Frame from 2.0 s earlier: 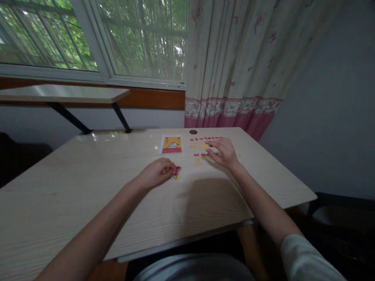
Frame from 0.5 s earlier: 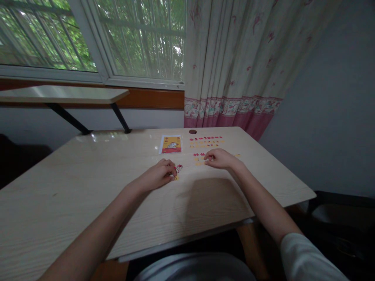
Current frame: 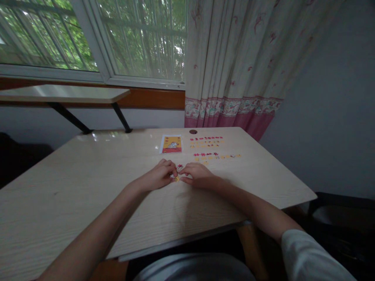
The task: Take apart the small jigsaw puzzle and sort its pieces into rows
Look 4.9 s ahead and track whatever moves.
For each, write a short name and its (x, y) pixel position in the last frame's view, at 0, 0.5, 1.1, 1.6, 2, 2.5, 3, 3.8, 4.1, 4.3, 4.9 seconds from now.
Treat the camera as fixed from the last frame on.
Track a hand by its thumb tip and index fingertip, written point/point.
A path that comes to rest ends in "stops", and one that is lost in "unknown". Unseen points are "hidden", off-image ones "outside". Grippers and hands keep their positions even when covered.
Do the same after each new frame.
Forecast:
yellow jigsaw piece with dark oval mark: (177, 179) (179, 179) (179, 180) (180, 167) (181, 166) (193, 152) (198, 149) (219, 144) stops
left hand: (174, 178)/(176, 178) (176, 180)/(177, 177) (180, 183)/(178, 179) (180, 169)/(178, 171) (181, 167)/(178, 169) (174, 165)/(176, 165) (168, 165)/(169, 166) (168, 165)/(168, 169) stops
right hand: (182, 180)/(179, 176) (179, 182)/(179, 178) (180, 182)/(181, 177) (181, 171)/(181, 170) (184, 167)/(184, 166) (198, 154)/(197, 154) (203, 151)/(202, 152) (223, 144)/(223, 144) (226, 146)/(226, 146) (224, 147)/(222, 146) (223, 147)/(221, 147)

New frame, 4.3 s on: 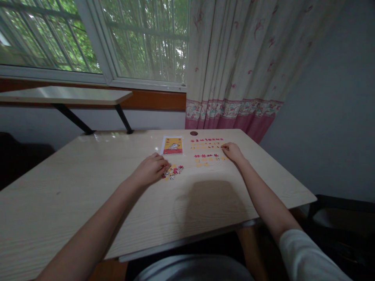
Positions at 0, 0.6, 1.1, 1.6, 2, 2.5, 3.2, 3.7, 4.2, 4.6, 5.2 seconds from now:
yellow and white jigsaw piece: hidden hidden hidden (173, 166) (183, 167) (183, 166) (199, 152) (204, 150) (214, 163) stops
left hand: (168, 166)/(168, 170) (167, 167)/(166, 170) (170, 170)/(171, 170) (172, 168)/(171, 169) (181, 168)/(180, 167) (181, 167)/(180, 167) (170, 160)/(169, 159) (165, 162)/(166, 162) (165, 164)/(167, 164) (165, 164)/(167, 165) (175, 168)/(176, 168)
right hand: (224, 148)/(222, 148) (223, 149)/(221, 149) (203, 156)/(201, 157) (188, 171)/(185, 170) (186, 170)/(183, 166) (186, 169)/(185, 166) (202, 153)/(201, 153) (208, 152)/(207, 153) (218, 164)/(217, 166) (220, 164)/(218, 165) (197, 166)/(195, 167)

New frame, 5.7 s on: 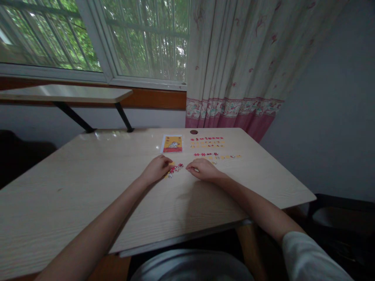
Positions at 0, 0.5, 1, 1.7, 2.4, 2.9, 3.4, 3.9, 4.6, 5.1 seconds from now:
plain yellow jigsaw piece: (172, 164) (173, 165) (176, 160) (185, 165) (185, 162) (188, 159) (198, 150) (212, 143) (227, 145) (227, 146)
left hand: (173, 165)/(173, 164) (173, 167)/(172, 167) (176, 164)/(177, 160) (185, 166)/(182, 165) (182, 164)/(181, 166) (181, 163)/(181, 165) (165, 162)/(170, 161) stops
right hand: (189, 170)/(186, 170) (187, 171)/(185, 171) (187, 171)/(185, 170) (185, 166)/(185, 167) (188, 164)/(187, 163) (194, 160)/(192, 159) (204, 151)/(202, 152) (215, 143)/(213, 142) (231, 146)/(229, 145) (229, 147)/(228, 146)

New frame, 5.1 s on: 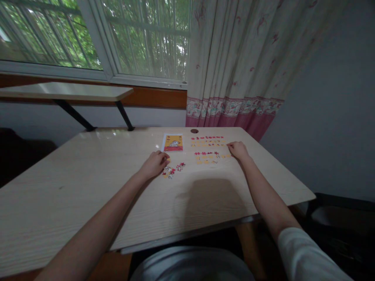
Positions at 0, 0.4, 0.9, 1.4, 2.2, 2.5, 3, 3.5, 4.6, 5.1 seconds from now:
yellow jigsaw piece with red spot: (168, 160) (169, 161) (183, 163) (184, 163) (204, 147) (206, 147) (221, 157) (224, 161) stops
white jigsaw piece with black marks: hidden hidden hidden hidden (164, 168) (164, 168) (164, 168) (163, 167) (169, 162) (184, 165)
left hand: (168, 161)/(168, 159) (169, 162)/(167, 162) (182, 164)/(178, 163) (182, 165)/(179, 165) (165, 161)/(163, 164) (163, 161)/(162, 165) (164, 167)/(164, 166) (164, 168)/(164, 169) (169, 164)/(166, 165) (184, 165)/(180, 165)
right hand: (230, 146)/(228, 145) (217, 146)/(215, 146) (188, 164)/(187, 162) (188, 165)/(188, 164) (207, 148)/(206, 148) (208, 147)/(208, 148) (224, 159)/(226, 159) (227, 163)/(228, 163) (222, 163)/(222, 162) (191, 166)/(189, 164)

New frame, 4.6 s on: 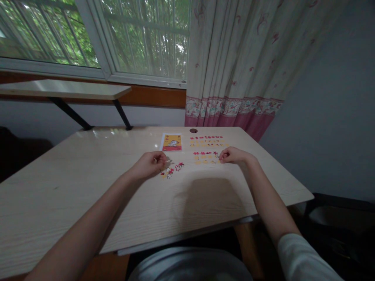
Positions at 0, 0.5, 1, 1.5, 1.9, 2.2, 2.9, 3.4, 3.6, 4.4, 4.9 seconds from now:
white jigsaw piece with black marks: (168, 162) (183, 165) (184, 166) (203, 147) (203, 147) (218, 156) (228, 160) stops
left hand: (168, 164)/(165, 165) (182, 165)/(178, 165) (184, 167)/(180, 166) (167, 158)/(167, 159) (164, 162)/(165, 165) (163, 162)/(162, 166) (163, 162)/(162, 165) (163, 164)/(162, 166) (164, 167)/(162, 165) (161, 168)/(159, 169) (164, 167)/(161, 167)
right hand: (221, 163)/(221, 162) (190, 166)/(188, 164) (189, 168)/(187, 167) (207, 148)/(206, 148) (208, 148)/(208, 148) (221, 155)/(222, 155) (232, 163)/(232, 163) (230, 160)/(230, 160) (221, 157)/(221, 159) (191, 173)/(188, 173) (191, 172)/(188, 173)

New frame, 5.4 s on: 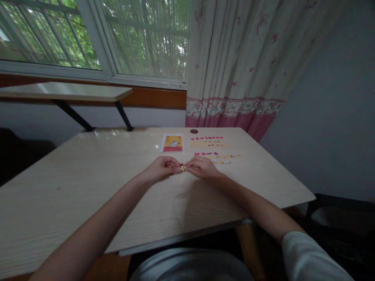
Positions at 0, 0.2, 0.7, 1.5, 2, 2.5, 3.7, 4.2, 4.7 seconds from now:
yellow patterned jigsaw piece: (182, 168) (183, 170) (184, 169) (198, 151) (207, 152) (237, 160) (235, 162) stops
red and white jigsaw piece: (181, 166) (181, 166) (181, 166) (181, 166) (181, 166) (181, 166) (182, 166) (187, 168) (191, 170)
partly assembled small jigsaw puzzle: (169, 173) (169, 173) (169, 173) (169, 173) (169, 173) (169, 173) (172, 172) (175, 170) (178, 169)
left hand: (182, 171)/(178, 169) (183, 171)/(180, 170) (181, 170)/(180, 169) (166, 161)/(165, 163) (165, 161)/(165, 164) (165, 161)/(165, 163) (167, 176)/(165, 174) (170, 171)/(168, 173) (171, 169)/(169, 170)
right hand: (187, 169)/(184, 167) (187, 170)/(185, 170) (188, 170)/(186, 169) (204, 152)/(202, 152) (211, 152)/(211, 152) (240, 162)/(240, 162) (186, 170)/(182, 165) (187, 170)/(187, 168) (192, 174)/(190, 170)

